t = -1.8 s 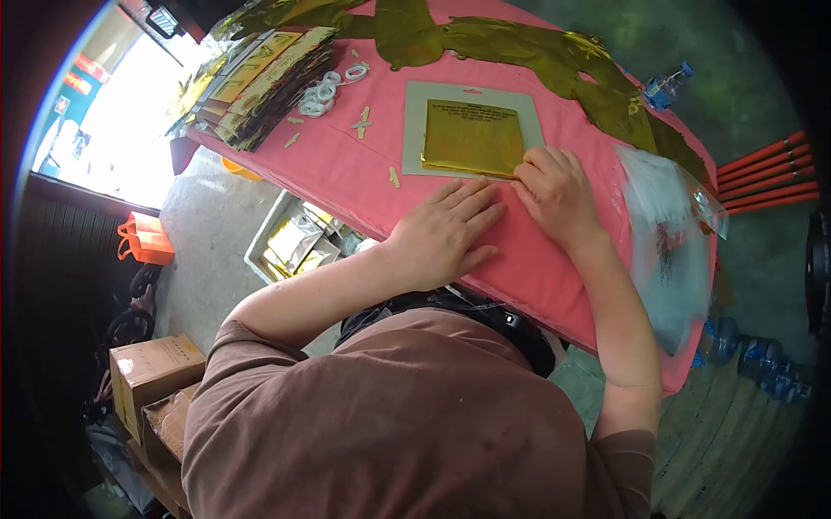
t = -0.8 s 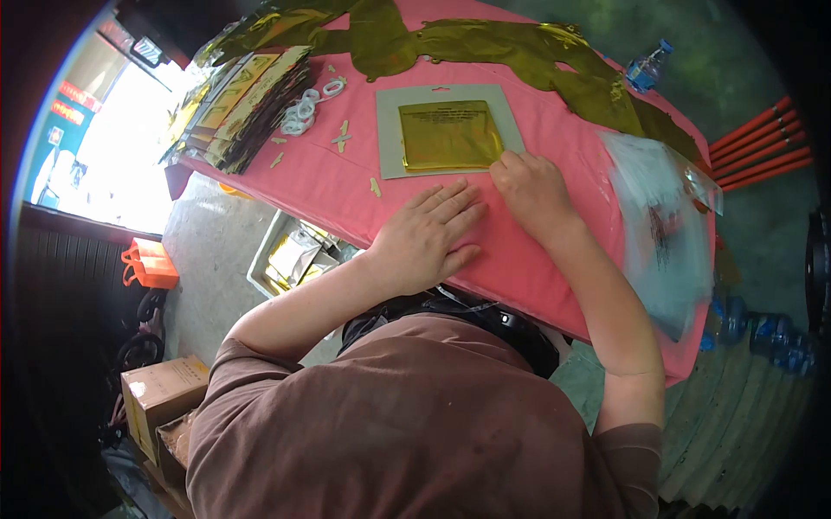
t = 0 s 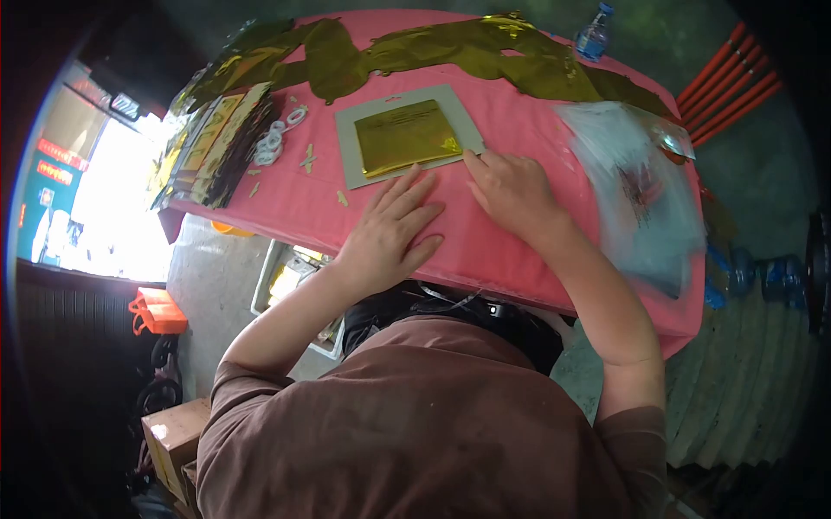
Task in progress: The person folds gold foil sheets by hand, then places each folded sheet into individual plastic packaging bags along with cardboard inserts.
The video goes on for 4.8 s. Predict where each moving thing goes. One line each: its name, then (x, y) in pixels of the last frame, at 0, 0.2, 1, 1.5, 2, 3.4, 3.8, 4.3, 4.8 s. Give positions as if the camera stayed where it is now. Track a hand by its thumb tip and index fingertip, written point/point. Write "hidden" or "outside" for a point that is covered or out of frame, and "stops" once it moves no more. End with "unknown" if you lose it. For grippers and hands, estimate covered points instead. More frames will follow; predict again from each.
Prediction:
clear bag with folded gold foil and cardboard insert: (406, 135) (406, 135) (406, 127) (403, 131) (400, 132) (400, 135) (402, 137) (409, 139) (426, 149)
thin clear plastic straw: hidden hidden hidden (500, 183) (463, 158) hidden hidden hidden hidden
left hand: (436, 236)/(440, 200) (439, 198)/(441, 171) (446, 158)/(444, 127) (445, 147)/(436, 135) (448, 152)/(433, 140) (401, 161)/(400, 134) (398, 161)/(399, 134) (396, 166)/(403, 136) (412, 166)/(421, 144)
right hand: (474, 179)/(477, 166) (543, 184)/(548, 173) (646, 165)/(650, 167) (527, 203)/(537, 200) (481, 167)/(489, 166) (427, 191)/(429, 180) (416, 188)/(419, 182) (448, 209)/(445, 202) (589, 259)/(583, 255)

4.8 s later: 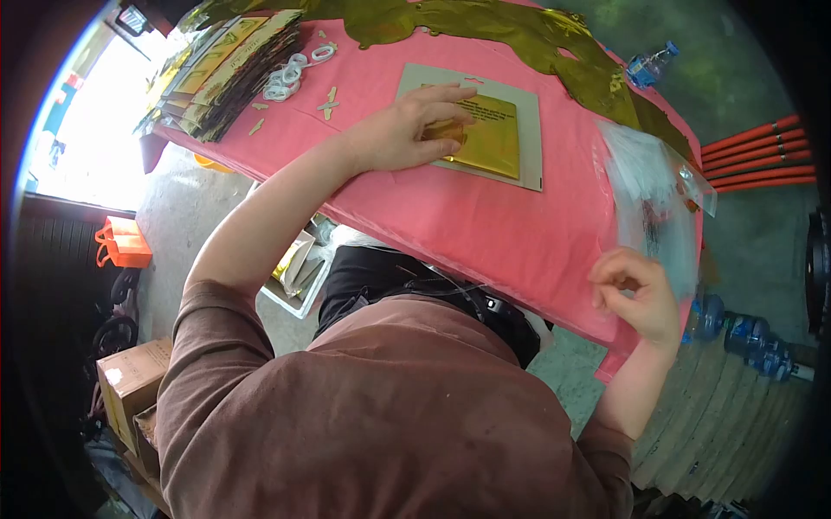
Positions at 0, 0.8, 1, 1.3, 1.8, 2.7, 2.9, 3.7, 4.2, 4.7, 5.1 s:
clear bag with folded gold foil and cardboard insert: (473, 128) (471, 168) (463, 164) (462, 161) (453, 151) (493, 156) (498, 157) (551, 108) (536, 114) (479, 70) (158, 233)
left hand: (454, 142)/(469, 122) (390, 224)/(394, 212) (391, 209)/(397, 203) (397, 195)/(394, 188) (391, 174)/(384, 147) (399, 114)/(382, 87) (400, 102)/(390, 99) (440, 42)/(447, 41) (445, 56)/(457, 65) (306, 154)/(329, 140) (164, 209)/(172, 201)
right hand: (612, 291)/(609, 287) (555, 260)/(551, 228) (539, 252)/(528, 216) (527, 214)/(530, 212) (523, 205)/(535, 208) (529, 197)/(539, 201) (530, 196)/(540, 200) (568, 160)/(563, 158) (564, 167)/(558, 163) (543, 146)/(540, 134) (356, 199)/(337, 189)

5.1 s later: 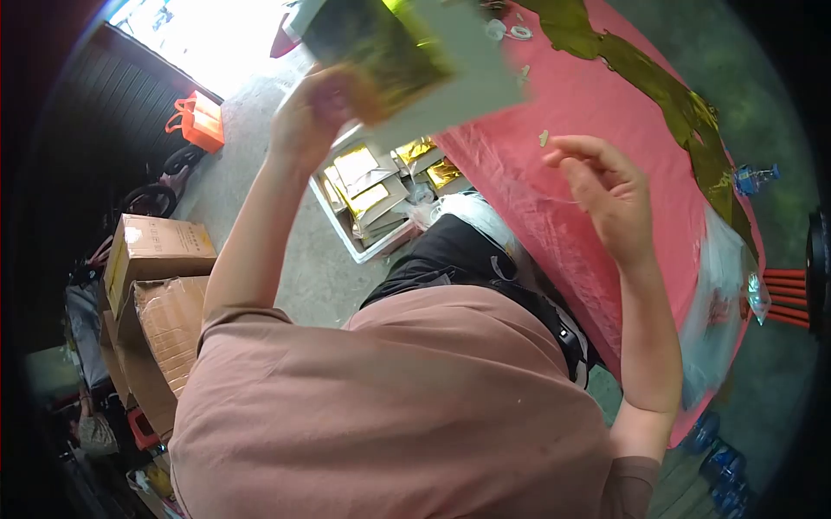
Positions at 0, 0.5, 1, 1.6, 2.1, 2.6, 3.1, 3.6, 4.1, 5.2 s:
clear bag with folded gold foil and cardboard insert: (396, 58) (348, 189) (392, 201) stops
gold foil letter A balloon: (561, 23) (561, 23) (561, 23) outside outside (613, 82) (630, 160) (636, 132) (651, 130) (631, 130)
gold foil letter F balloon: (656, 84) (656, 84) (656, 84) (656, 84) (656, 84) (656, 84) (656, 84) (654, 86) (659, 87) (641, 180)
left hand: (327, 72)/(341, 69) (318, 195)/(322, 194) (390, 178)/(392, 179) (561, 63)/(564, 52) (577, 40)/(571, 40) (645, 224)/(656, 213) (576, 125)/(586, 105) (608, 67)/(602, 60) (619, 58)/(612, 52) (612, 264)/(629, 259)
right hand: (563, 161)/(551, 145) (603, 165)/(593, 156) (602, 167)/(592, 156) (601, 162)/(594, 156) (594, 160)/(587, 155) (660, 168)/(661, 157) (685, 209)/(700, 189) (618, 201)/(633, 172) (618, 200)/(632, 173) (663, 200)/(673, 181)

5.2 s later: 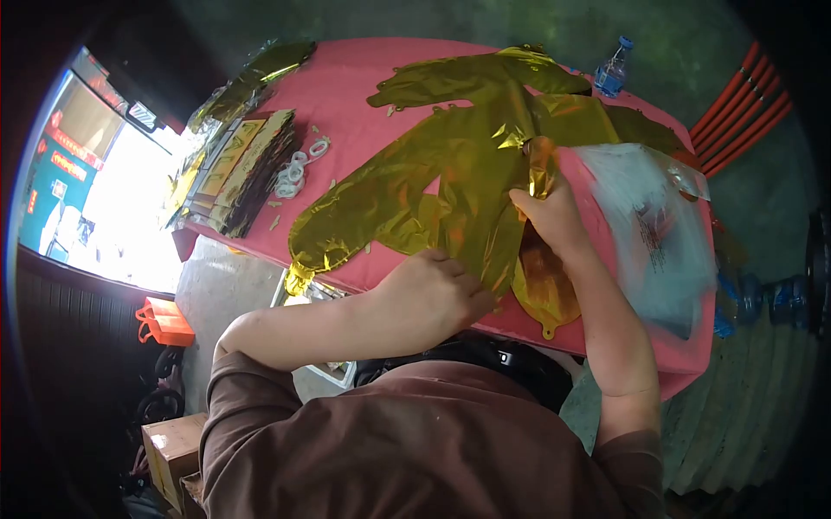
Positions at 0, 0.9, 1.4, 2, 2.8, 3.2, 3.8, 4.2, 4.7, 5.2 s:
gold foil letter A balloon: (409, 188) (411, 233) (397, 234) (387, 233) stops
gold foil letter F balloon: (491, 188) (469, 215) (470, 224) (451, 218) (453, 221) (463, 229) (471, 215) stops
gold foil letter L balloon: (617, 126) (617, 126) (617, 126) (617, 126) (617, 126) (617, 126) (591, 117) (581, 103) (577, 105) (572, 116)
left hand: (466, 314)/(483, 296) (440, 204)/(438, 163) (408, 201)/(414, 168) (408, 203)/(413, 168) (436, 171)/(436, 151) stops
right hand: (510, 196)/(513, 167) (523, 172)/(538, 129) (457, 203)/(460, 166) unknown

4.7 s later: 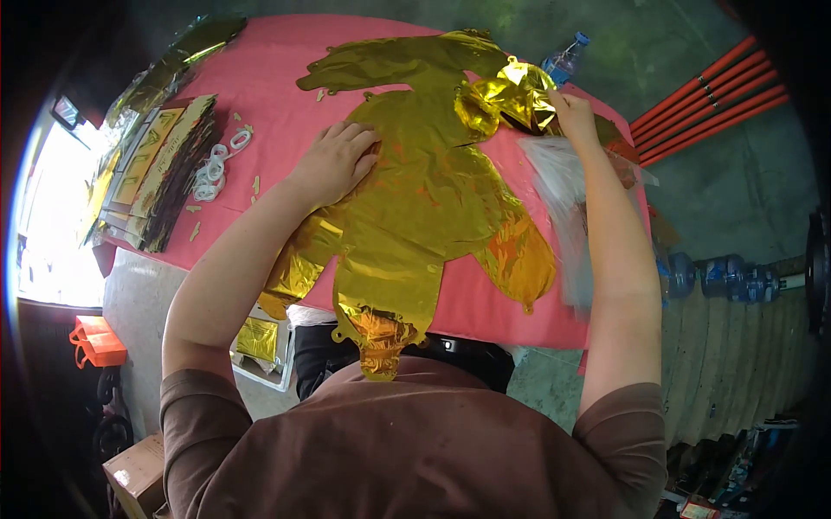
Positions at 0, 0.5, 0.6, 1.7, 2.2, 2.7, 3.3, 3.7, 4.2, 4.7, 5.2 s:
gold foil letter F balloon: (409, 208) (407, 207) (406, 207) hidden (407, 207) (407, 207) (405, 208) (414, 215) (421, 213) (428, 202) (420, 207)
gold foil letter L balloon: (526, 97) (520, 108) (519, 105) (514, 107) (527, 109) (502, 106) (511, 103) (514, 106) (529, 93) (721, 154) (753, 163)
right hand: (544, 93)/(550, 106) (544, 97)/(557, 112) (547, 91)/(559, 112) (528, 94)/(536, 88) (481, 118)/(489, 118) (482, 113)/(502, 119) (480, 115)/(496, 122) (474, 121)/(493, 125) (542, 90)/(552, 89) (785, 224)/(779, 214) unknown

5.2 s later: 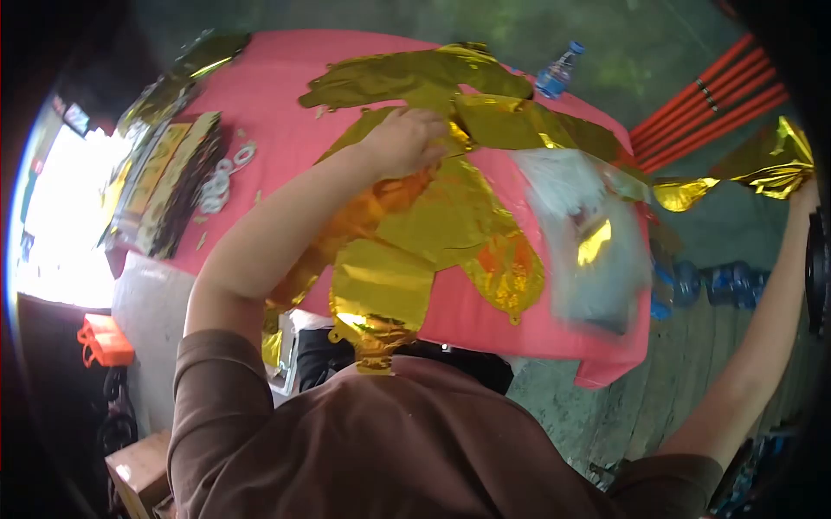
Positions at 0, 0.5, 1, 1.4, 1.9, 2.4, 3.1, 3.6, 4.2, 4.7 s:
gold foil letter F balloon: (413, 221) (390, 224) (385, 181) hidden hidden hidden hidden hidden hidden hidden
gold foil letter L balloon: (753, 166) (558, 9) (387, 224) (408, 233) (413, 224) (403, 228) (389, 248) (385, 247) stops
left hand: (437, 147)/(440, 128) (362, 185)/(366, 161) (360, 179)/(365, 158) (366, 191)/(369, 159) (364, 195)/(379, 164) (365, 195)/(377, 159) (353, 175)/(363, 136) (350, 174)/(359, 131) stops

